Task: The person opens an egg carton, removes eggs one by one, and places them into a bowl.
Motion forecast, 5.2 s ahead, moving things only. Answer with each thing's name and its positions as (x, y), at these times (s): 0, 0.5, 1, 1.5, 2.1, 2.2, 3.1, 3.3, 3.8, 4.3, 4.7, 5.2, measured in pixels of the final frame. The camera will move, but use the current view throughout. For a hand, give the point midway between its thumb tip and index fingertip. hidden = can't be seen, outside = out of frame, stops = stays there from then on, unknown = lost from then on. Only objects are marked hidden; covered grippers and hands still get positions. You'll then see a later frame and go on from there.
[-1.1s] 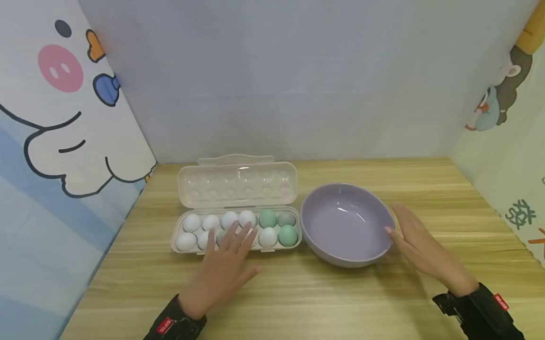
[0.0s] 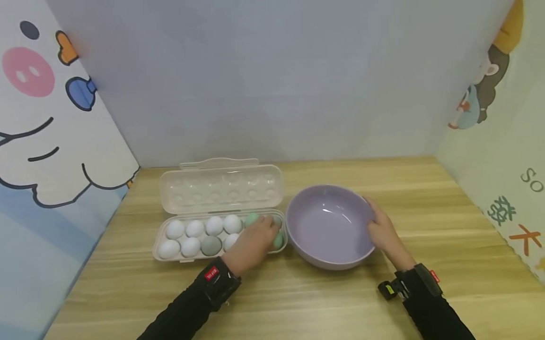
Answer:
mint green egg: (277, 241) (274, 231) (298, 211) (335, 215) (337, 231) (337, 232) (331, 228) stops
grey-green egg: (278, 221) (278, 221) (278, 221) (278, 221) (278, 221) (278, 221) (278, 221) (274, 226) (276, 225) (271, 218) (280, 211) (309, 222)
left hand: (272, 232) (271, 227) (297, 209) (330, 216) (331, 225) (330, 226) (270, 218) (268, 223) (274, 218) (267, 215) (275, 210) (304, 220)

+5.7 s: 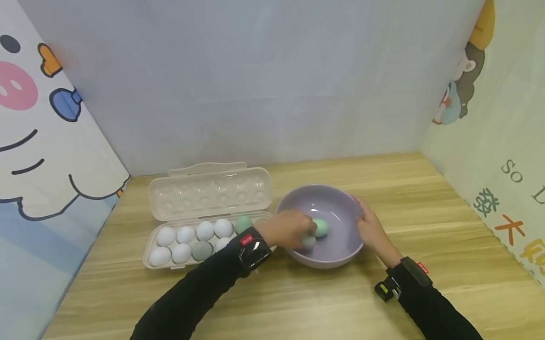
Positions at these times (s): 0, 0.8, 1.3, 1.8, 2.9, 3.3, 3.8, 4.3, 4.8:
mint green egg: (244, 225) (244, 225) (245, 227) (248, 228) (321, 231) (326, 243) (323, 247) (317, 243) (317, 243)
left hand: (301, 236) (274, 214) (242, 224) (245, 222) (314, 230) (317, 240) (317, 242) (282, 217) (245, 240)

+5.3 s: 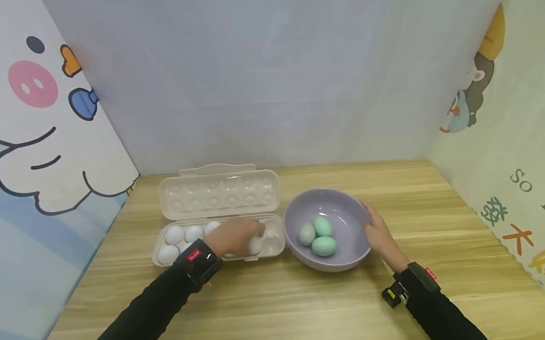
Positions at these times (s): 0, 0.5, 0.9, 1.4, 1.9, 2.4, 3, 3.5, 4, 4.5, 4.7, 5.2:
white egg: (255, 245) (271, 221) (319, 212) (346, 223) (348, 232) (342, 230) stops
white egg: hidden hidden hidden hidden hidden hidden (234, 230) (233, 230) (273, 204) (311, 205) (314, 209) (314, 215)
left hand: (253, 238) (266, 220) (316, 211) (339, 220) (344, 226) (301, 204) (232, 226) (234, 224) (268, 202) (305, 201) (306, 204) (307, 212)

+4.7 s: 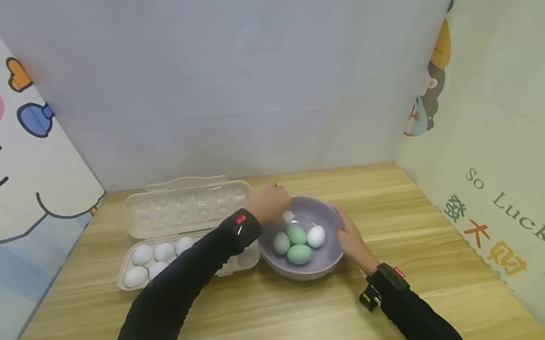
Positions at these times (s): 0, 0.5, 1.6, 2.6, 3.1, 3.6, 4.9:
white egg: hidden hidden (206, 262) (247, 219) (295, 209) (310, 216) (304, 221)
left hand: (280, 212) (281, 219) (206, 257) (245, 221) (290, 210) (303, 213) (209, 220)

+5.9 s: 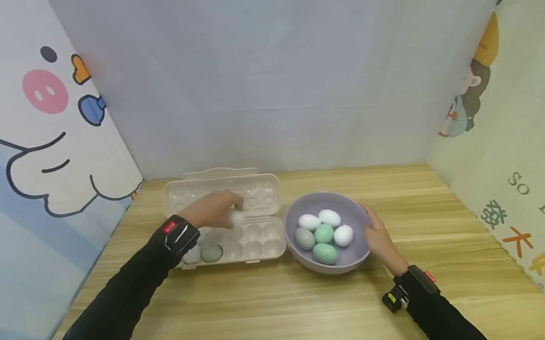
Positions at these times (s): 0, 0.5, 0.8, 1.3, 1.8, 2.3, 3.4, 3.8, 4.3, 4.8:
white egg: (237, 218) (334, 230) (355, 245) (350, 252) (344, 249) stops
grey-green egg: (211, 252) (211, 252) (211, 252) (211, 252) (211, 252) (211, 252) (245, 224) (303, 239) (308, 248) (307, 248)
left hand: (235, 217) (329, 228) (346, 242) (342, 247) (337, 235) (239, 223) (237, 221) (292, 232) (297, 236) (271, 219)

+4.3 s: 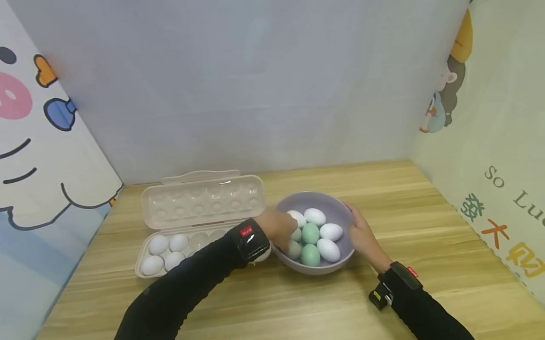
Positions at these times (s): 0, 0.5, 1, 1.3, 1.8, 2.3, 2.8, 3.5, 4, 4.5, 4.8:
white egg: (174, 261) (174, 261) (174, 261) (174, 260) (174, 259) (212, 231) (279, 218) (307, 238) stops
left hand: (282, 238) (255, 222) (182, 247) (179, 257) (177, 254) (212, 231) (278, 219) (302, 233) (268, 216) (181, 218) (184, 224)

